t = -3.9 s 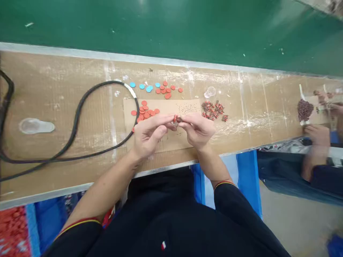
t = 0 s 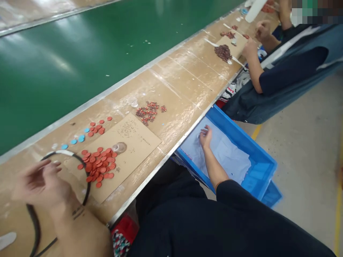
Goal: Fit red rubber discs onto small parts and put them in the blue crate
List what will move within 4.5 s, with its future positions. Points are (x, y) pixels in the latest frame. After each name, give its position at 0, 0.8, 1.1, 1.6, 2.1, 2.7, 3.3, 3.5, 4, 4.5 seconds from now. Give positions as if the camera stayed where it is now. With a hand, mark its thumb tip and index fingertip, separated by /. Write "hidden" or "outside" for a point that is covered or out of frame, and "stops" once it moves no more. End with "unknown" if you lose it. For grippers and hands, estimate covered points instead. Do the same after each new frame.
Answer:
red rubber disc: hidden hidden hidden hidden (78, 157) (75, 155) (76, 153) (76, 152) (75, 152) (69, 156)
small red and black part: hidden (163, 109) (156, 106) (117, 132) (112, 139) (114, 140) (115, 142) (117, 141) (118, 146) (120, 146)
right hand: (203, 128)/(205, 124) (164, 110)/(162, 112) (155, 108)/(156, 108) (117, 132)/(115, 133) (116, 138)/(108, 142) (116, 140)/(114, 142) (117, 142)/(115, 144) (117, 141)/(116, 143) (120, 145)/(118, 148) (121, 145)/(119, 148)

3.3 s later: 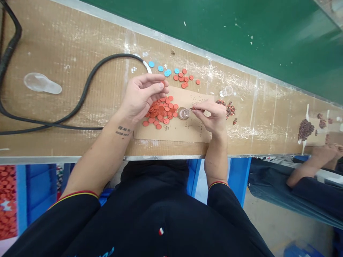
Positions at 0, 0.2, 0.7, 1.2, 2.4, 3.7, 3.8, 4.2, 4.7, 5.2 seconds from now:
red rubber disc: (164, 84) (164, 83) (165, 83) (165, 83) (165, 83) (191, 109) (191, 109) (191, 109) (190, 110) (172, 88)
small red and black part: (191, 109) (193, 109) (191, 114) (191, 115) (189, 114) (209, 114) (210, 115) (206, 117) (208, 116) (210, 104)
left hand: (164, 85)/(162, 81) (164, 85)/(161, 81) (166, 83)/(160, 79) (167, 82)/(161, 79) (168, 85)/(163, 80) (196, 115)/(193, 106) (197, 116)/(193, 106) (196, 116)/(192, 107) (195, 116)/(192, 107) (176, 94)/(172, 85)
right hand: (192, 109)/(189, 110) (193, 109)/(190, 110) (192, 115)/(189, 116) (192, 115)/(189, 116) (192, 115)/(188, 116) (209, 118)/(212, 120) (209, 118)/(211, 121) (204, 119)/(206, 123) (207, 118)/(209, 119) (211, 104)/(208, 102)

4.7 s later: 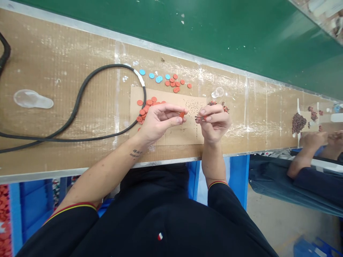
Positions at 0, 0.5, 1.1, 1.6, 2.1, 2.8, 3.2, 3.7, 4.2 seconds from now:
red rubber disc: (182, 114) (163, 95) (158, 91) (159, 91) (159, 92) (159, 92) (173, 105) (181, 112) (181, 112)
small red and black part: (200, 119) (202, 106) (201, 117) (200, 119) (200, 119) (201, 117) (212, 110) (205, 114) (204, 113)
left hand: (187, 120)/(183, 111) (167, 100)/(162, 92) (162, 94)/(154, 88) (163, 94)/(154, 88) (163, 101)/(156, 87) (163, 100)/(156, 87) (177, 110)/(171, 99) (185, 118)/(180, 108) (186, 118)/(182, 109)
right hand: (199, 121)/(201, 122) (204, 106)/(201, 104) (199, 119)/(199, 119) (198, 120)/(199, 122) (199, 121)/(199, 122) (201, 119)/(201, 120) (211, 113)/(210, 110) (198, 113)/(195, 113) (203, 116)/(208, 114)

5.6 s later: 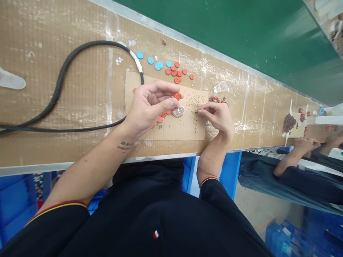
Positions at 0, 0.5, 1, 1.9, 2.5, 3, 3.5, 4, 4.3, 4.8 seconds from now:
red rubber disc: (177, 96) (177, 96) (185, 105) (187, 108) (189, 109) (188, 109) (188, 110) (189, 111) stops
left hand: (183, 102)/(176, 92) (182, 102)/(176, 91) (191, 113)/(185, 102) (192, 115)/(187, 106) (192, 113)/(185, 111) (191, 114)/(186, 111) (192, 114)/(185, 111) (194, 120)/(186, 114) (193, 119)/(186, 114) (190, 114)/(189, 114)
right hand: (197, 111)/(198, 113) (204, 109)/(204, 110) (198, 114)/(200, 116) (198, 115)/(199, 112) (196, 114)/(198, 113) (195, 115)/(196, 114) (193, 114)/(194, 114) (191, 117)/(196, 115) stops

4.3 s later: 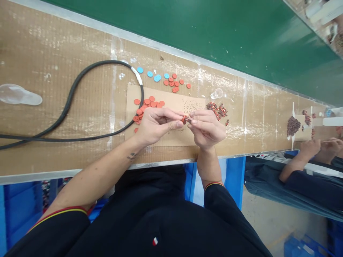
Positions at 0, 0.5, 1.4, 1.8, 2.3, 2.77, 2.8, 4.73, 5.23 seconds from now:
small red and black part: (189, 120) (189, 120) (190, 122) (191, 122) (193, 125) (194, 124) (194, 124) hidden hidden
right hand: (187, 125)/(189, 124) (187, 126)/(189, 123) (188, 128)/(190, 125) (190, 125)/(191, 125) (189, 125)/(192, 125) (187, 125)/(192, 125) (187, 125)/(192, 125) (210, 149)/(209, 147) (209, 149)/(209, 146)

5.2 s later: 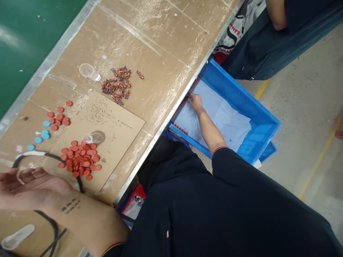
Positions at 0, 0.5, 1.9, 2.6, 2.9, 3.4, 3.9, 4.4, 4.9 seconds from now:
red rubber disc: hidden hidden (7, 169) (19, 164) (23, 162) (18, 164) (13, 166) (16, 166) (16, 166)
small red and black part: hidden hidden (130, 98) (77, 132) (74, 136) (84, 136) (85, 135) (80, 139) (83, 140)
right hand: (188, 100)/(185, 98) (201, 92)/(203, 82) (133, 100)/(133, 103) (82, 131)/(76, 133) (80, 135)/(71, 142) (84, 137)/(85, 139) (86, 136)/(86, 137) (83, 140)/(81, 141) (87, 141)/(82, 142)

